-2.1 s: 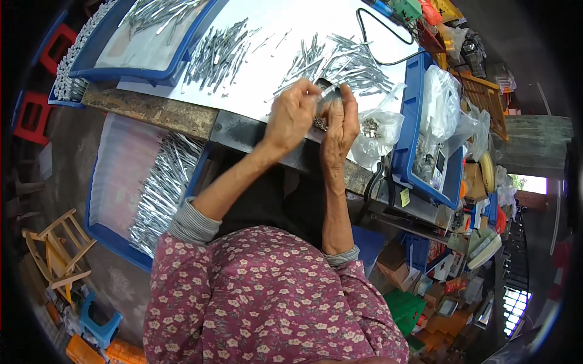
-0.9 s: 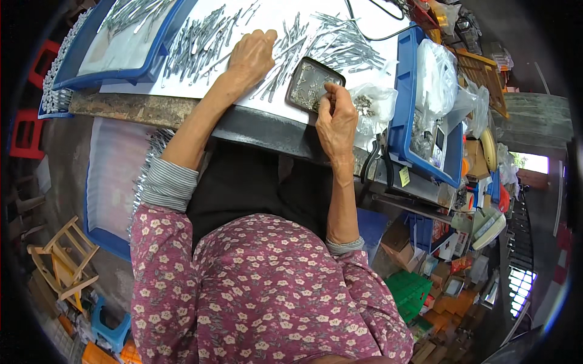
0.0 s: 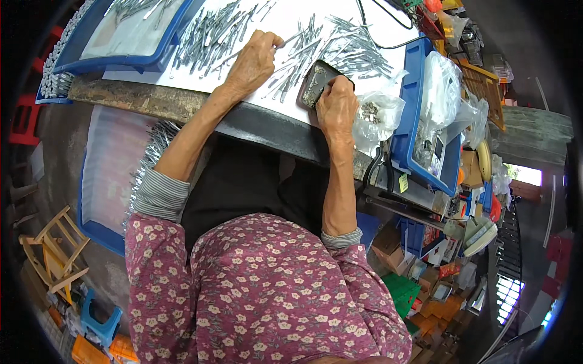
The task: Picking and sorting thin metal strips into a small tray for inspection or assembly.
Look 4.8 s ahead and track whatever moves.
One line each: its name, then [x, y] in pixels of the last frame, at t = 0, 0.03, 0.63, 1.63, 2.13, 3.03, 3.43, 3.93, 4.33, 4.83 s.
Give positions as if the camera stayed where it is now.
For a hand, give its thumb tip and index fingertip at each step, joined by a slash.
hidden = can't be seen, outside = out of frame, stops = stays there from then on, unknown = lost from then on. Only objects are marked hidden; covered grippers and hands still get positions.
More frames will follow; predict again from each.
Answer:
thin silver metal strip: [288, 40] [289, 40] [286, 35] [324, 82] [302, 74] [304, 76] [305, 77] [325, 78] [324, 75] [327, 79]
left hand: [272, 47]/[279, 44] [271, 46]/[279, 43] [270, 45]/[276, 40] [320, 100]/[321, 93] [299, 89]/[300, 83] [298, 100]/[304, 100] [299, 90]/[301, 80] [321, 88]/[323, 76] [320, 86]/[322, 76] [318, 87]/[321, 82]
right hand: [328, 91]/[335, 86] [327, 90]/[335, 86] [337, 88]/[338, 90] [340, 98]/[337, 91] [336, 102]/[336, 96] [331, 87]/[338, 84] [333, 90]/[335, 89] [324, 100]/[329, 99] [326, 98]/[328, 97] [336, 94]/[333, 95]

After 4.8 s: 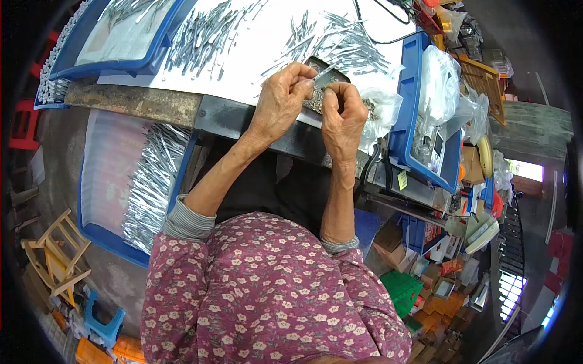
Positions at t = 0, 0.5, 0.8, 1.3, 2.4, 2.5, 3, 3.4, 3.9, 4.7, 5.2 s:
thin silver metal strip: [320, 76] [323, 80] [322, 81] [320, 86] [323, 88] [323, 87] [316, 82] [318, 89] stops
left hand: [310, 84]/[314, 78] [310, 89]/[312, 85] [308, 90]/[311, 86] [310, 94]/[312, 91] [309, 94]/[311, 91] [310, 94]/[311, 91] [305, 92]/[307, 90] [305, 102]/[306, 99] [302, 100]/[306, 94] [308, 94]/[309, 89] [308, 95]/[309, 91]
right hand: [329, 90]/[326, 91] [326, 87]/[324, 91] [325, 89]/[322, 92] [324, 91]/[321, 96] [331, 93]/[324, 94] [331, 93]/[324, 94] [377, 111]/[375, 106] [362, 104]/[362, 102] [361, 106]/[363, 106] [323, 99]/[328, 94] unknown

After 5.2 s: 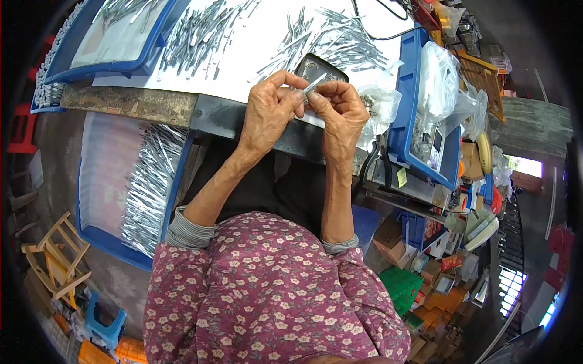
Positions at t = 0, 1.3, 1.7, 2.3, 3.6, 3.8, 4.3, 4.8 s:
thin silver metal strip: [313, 85] [317, 78] [320, 86] [323, 83] [259, 1] [260, 2] hidden hidden
thin silver metal strip: hidden hidden hidden hidden hidden hidden [298, 16] [279, 49]
left hand: [305, 92]/[306, 88] [304, 88]/[308, 87] [308, 93]/[313, 89] [307, 96]/[312, 93] [253, 25]/[260, 17] [288, 36]/[288, 33] [286, 40]/[292, 33] [279, 55]/[285, 44]

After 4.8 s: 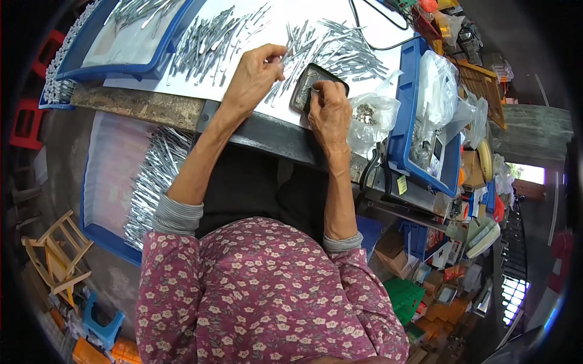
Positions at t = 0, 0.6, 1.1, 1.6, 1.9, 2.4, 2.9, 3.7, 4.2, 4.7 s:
thin silver metal strip: [282, 59] [285, 75] [314, 78] [318, 76] [318, 80] [327, 93] [328, 96] [326, 103] [327, 104] [332, 103]
left hand: [283, 64]/[288, 54] [281, 86]/[290, 78] [315, 89]/[316, 79] [318, 91]/[321, 80] [320, 93]/[322, 83] [320, 100]/[325, 98] [319, 103]/[321, 101] [321, 111]/[321, 107] [320, 110]/[321, 109] [317, 108]/[320, 104]
right hand: [318, 95]/[319, 88] [315, 90]/[317, 87] [318, 99]/[324, 98] [321, 101]/[325, 101] [324, 107]/[326, 106] [335, 103]/[332, 105] [331, 105]/[329, 108] stops

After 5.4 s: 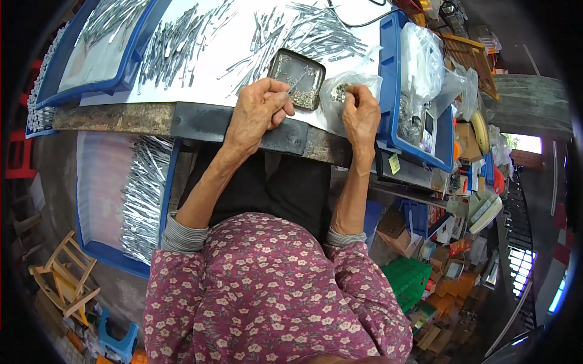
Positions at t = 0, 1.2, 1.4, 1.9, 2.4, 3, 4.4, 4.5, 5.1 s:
thin silver metal strip: [296, 84] [286, 82] [286, 80] [289, 79] [287, 82] [285, 83] [288, 86] [287, 86] [282, 84]
left hand: [287, 93]/[289, 92] [281, 91]/[282, 86] [282, 89]/[283, 84] [279, 88]/[283, 83] [278, 91]/[281, 86] [275, 93]/[278, 88] stops
right hand: [353, 94]/[351, 91] [331, 85]/[330, 86] [304, 89]/[304, 90] [292, 93]/[284, 99] [289, 91]/[285, 99] [294, 89]/[294, 88] [292, 94]/[292, 91] [292, 94]/[291, 93] [288, 91]/[285, 92]

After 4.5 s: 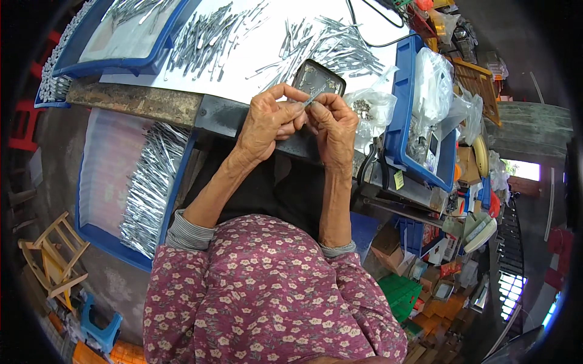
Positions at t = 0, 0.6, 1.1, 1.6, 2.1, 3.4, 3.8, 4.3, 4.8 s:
thin silver metal strip: [313, 96] [308, 93] [310, 92] [316, 90] [314, 90] [256, 13] hidden hidden hidden
left hand: [301, 107]/[305, 102] [301, 104]/[304, 100] [303, 102]/[306, 100] [305, 101]/[310, 97] [303, 99]/[307, 97] [260, 33]/[271, 25] [271, 27]/[276, 20] [283, 32]/[286, 27] [284, 36]/[275, 23]
right hand: [317, 104]/[315, 102] [313, 100]/[309, 101] [317, 101]/[311, 104] [324, 91]/[310, 98] [315, 93]/[318, 89] [318, 105]/[325, 93] [316, 115]/[321, 102] [338, 118]/[343, 106] [366, 119]/[365, 112]

